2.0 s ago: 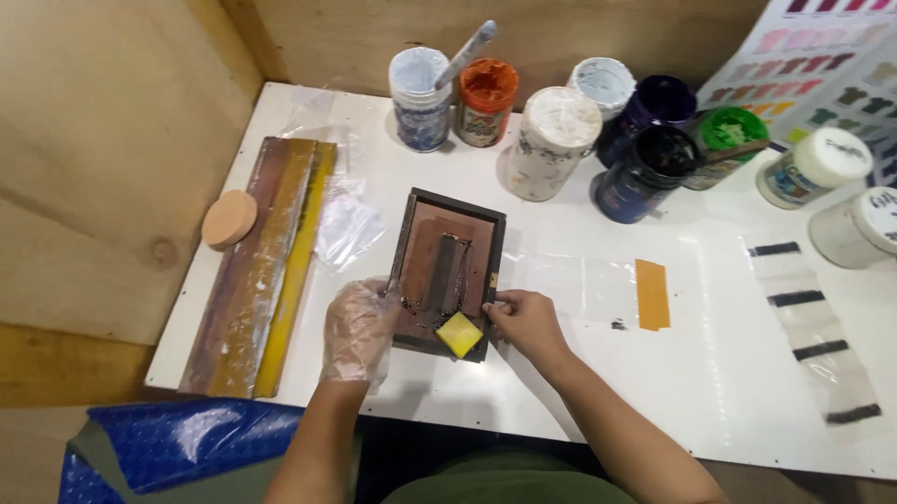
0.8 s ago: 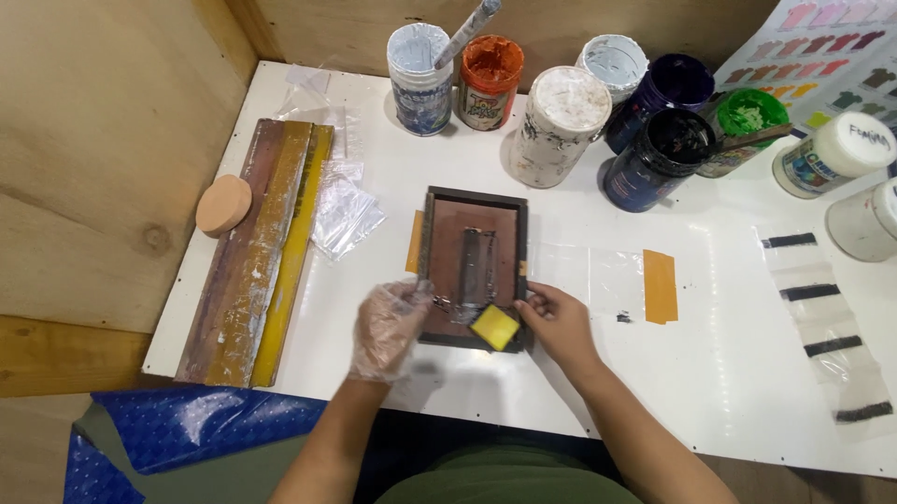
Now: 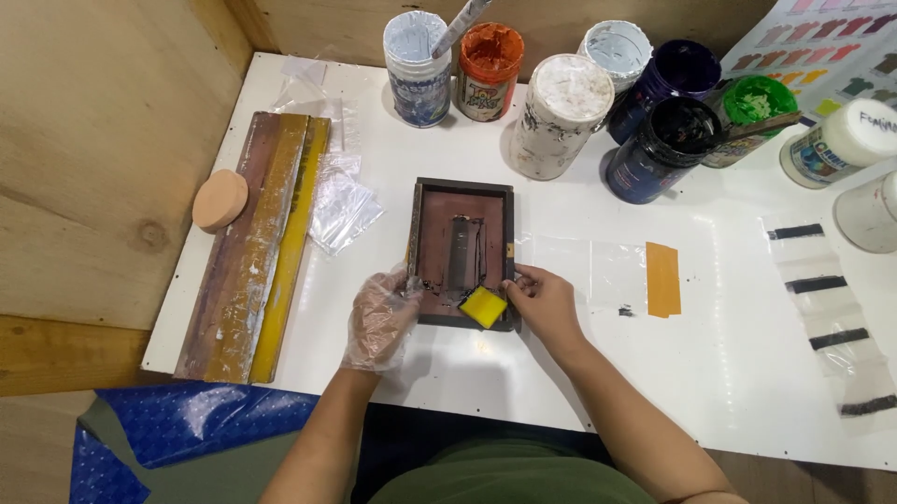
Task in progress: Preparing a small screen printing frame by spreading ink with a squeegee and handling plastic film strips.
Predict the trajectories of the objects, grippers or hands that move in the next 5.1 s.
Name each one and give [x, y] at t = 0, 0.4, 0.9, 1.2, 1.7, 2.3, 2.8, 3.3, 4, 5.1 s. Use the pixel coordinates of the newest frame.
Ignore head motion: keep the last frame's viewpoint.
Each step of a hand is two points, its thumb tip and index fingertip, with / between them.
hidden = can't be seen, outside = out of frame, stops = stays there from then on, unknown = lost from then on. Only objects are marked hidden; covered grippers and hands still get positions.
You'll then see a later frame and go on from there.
small wooden screen printing frame: [462, 253] [463, 252] [452, 254] [445, 252] [477, 251] [434, 256] [444, 245] [468, 253] stops
small yellow squeegee: [484, 307] [482, 305] [467, 308] [459, 306] [500, 312] [449, 315] [457, 298] [485, 307] stops
left hand: [423, 293]/[409, 276] [424, 278]/[412, 273] [404, 275]/[397, 269] [395, 278]/[389, 267] [429, 295]/[417, 283] [389, 295]/[381, 278] [390, 280]/[386, 269] [416, 290]/[412, 283] [416, 285]/[410, 284] [482, 324]/[420, 244]
right hand: [505, 286]/[516, 271] [505, 284]/[516, 269] [499, 295]/[505, 269] [493, 324]/[496, 289] [544, 327]/[537, 296] [490, 340]/[486, 302] [491, 338]/[494, 289] [523, 341]/[522, 297] [520, 339]/[518, 296] [514, 312]/[476, 305]

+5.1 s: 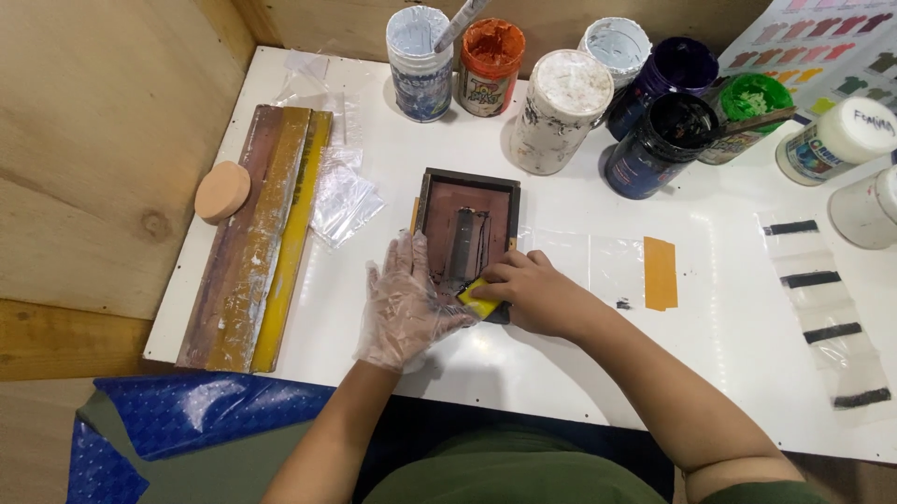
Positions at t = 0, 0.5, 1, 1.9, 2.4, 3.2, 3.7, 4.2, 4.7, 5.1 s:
small yellow squeegee: [481, 298] [480, 299] [464, 263] [463, 269] [464, 253] [492, 226] [501, 256] [493, 259] [476, 250] [494, 242]
right hand: [514, 304]/[477, 297] [498, 309]/[472, 289] [472, 267]/[476, 262] [471, 270]/[471, 261] [475, 256]/[477, 247] [500, 226]/[505, 226] [505, 258]/[511, 267] [501, 261]/[502, 272] [487, 253]/[486, 262] [502, 241]/[506, 249]

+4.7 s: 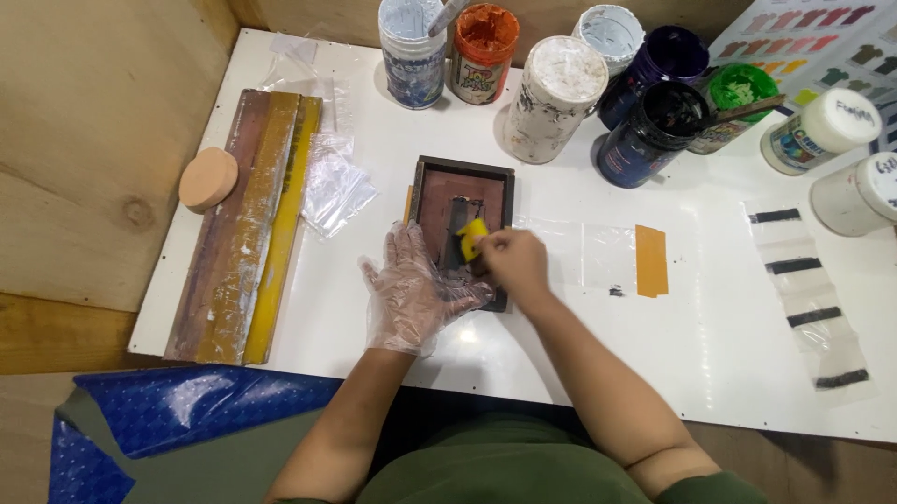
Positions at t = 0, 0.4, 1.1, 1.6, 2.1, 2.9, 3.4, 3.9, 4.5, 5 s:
small yellow squeegee: [472, 239] [490, 232] [461, 255] [454, 257] [452, 244] [455, 261] [458, 250] [459, 209] [463, 190] [510, 182]
right hand: [484, 242]/[482, 252] [498, 231]/[502, 238] [472, 258]/[473, 255] [464, 257]/[468, 252] [462, 251]/[469, 245] [465, 263]/[469, 258] [469, 252]/[474, 246] [473, 209]/[481, 203] [473, 192]/[479, 184] [515, 181]/[516, 185]

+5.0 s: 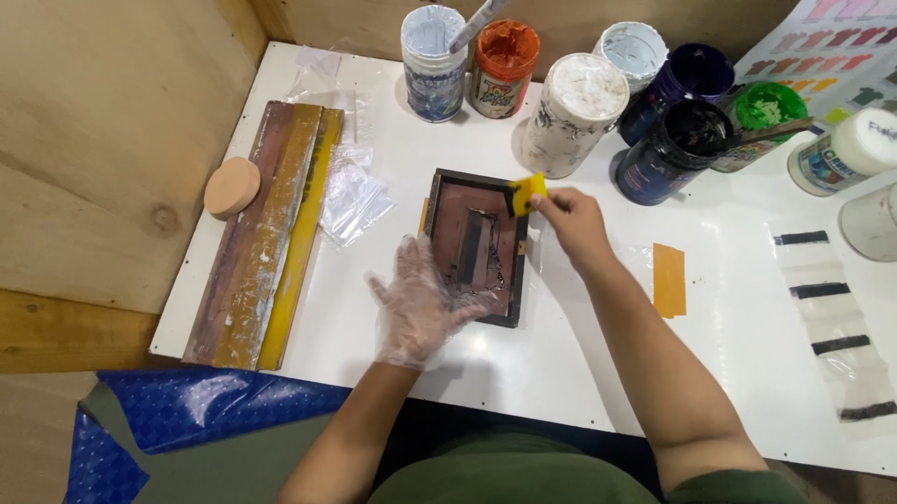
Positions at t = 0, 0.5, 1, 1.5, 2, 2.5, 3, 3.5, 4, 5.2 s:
small wooden screen printing frame: [474, 248] [476, 247] [476, 246] [471, 246] [474, 246] [474, 246] [476, 246] [462, 234] [435, 205] [399, 211]
small yellow squeegee: [527, 195] [535, 245] [531, 252] [533, 246] [653, 229] [654, 231] [609, 228] [610, 228] [610, 228] [482, 217]
left hand: [493, 306]/[426, 237] [445, 278]/[426, 268] [423, 271]/[415, 273] [421, 267]/[413, 274] [424, 268]/[419, 274] [424, 270]/[419, 272] [421, 273]/[416, 270] [399, 265]/[399, 260] [397, 254]/[382, 243] [351, 267]/[331, 254]
right hand: [532, 194]/[533, 197] [540, 245]/[530, 251] [541, 253]/[528, 254] [542, 248]/[528, 250] [660, 238]/[651, 234] [666, 239]/[657, 234] [623, 233]/[606, 223] [622, 231]/[607, 224] [622, 230]/[608, 223] [500, 217]/[477, 213]

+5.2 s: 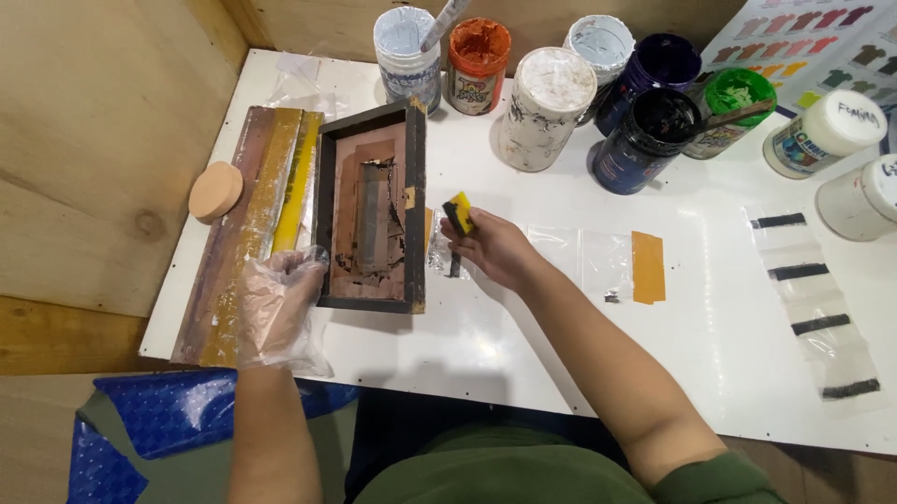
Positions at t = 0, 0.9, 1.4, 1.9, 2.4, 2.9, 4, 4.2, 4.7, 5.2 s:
small wooden screen printing frame: [371, 210] [456, 233] [498, 247] [497, 245] [499, 244] [500, 242] [498, 219] [498, 219] [498, 245] [498, 253]
small yellow squeegee: [458, 214] [591, 220] [550, 296] [549, 289] [546, 290] [546, 289] [561, 268] [564, 261] [555, 298] [550, 310]
left hand: [325, 266]/[306, 255] [398, 269]/[390, 259] [444, 276]/[441, 276] [452, 275]/[449, 277] [455, 273]/[450, 280] [460, 270]/[454, 278] [453, 254]/[446, 247] [458, 257]/[447, 245] [452, 277]/[444, 257] [449, 285]/[444, 268]
right hand: [475, 213]/[454, 211] [598, 215]/[561, 213] [567, 291]/[545, 299] [565, 282]/[552, 297] [558, 283]/[541, 297] [559, 285]/[540, 298] [579, 257]/[556, 264] [583, 252]/[563, 261] [573, 292]/[554, 302] [567, 307]/[551, 316]

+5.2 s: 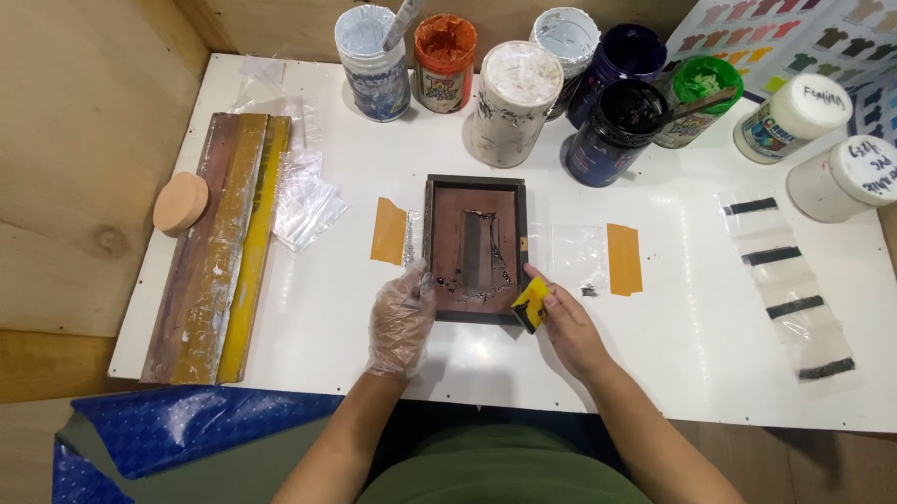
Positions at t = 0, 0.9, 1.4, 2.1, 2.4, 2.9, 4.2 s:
small yellow squeegee: [530, 304] [525, 303] [513, 245] [475, 235] [473, 238] [472, 236] [475, 227]
left hand: [428, 284]/[423, 267] [433, 281]/[428, 267] [483, 307]/[465, 286] [487, 317]/[430, 258] [491, 310]/[431, 259] [486, 314]/[433, 259] [484, 314]/[430, 261]
right hand: [547, 299]/[531, 310] [541, 296]/[521, 303] [523, 248]/[522, 246] [487, 241]/[486, 238] [488, 242]/[489, 238] [484, 234]/[487, 231] [487, 228]/[489, 227]

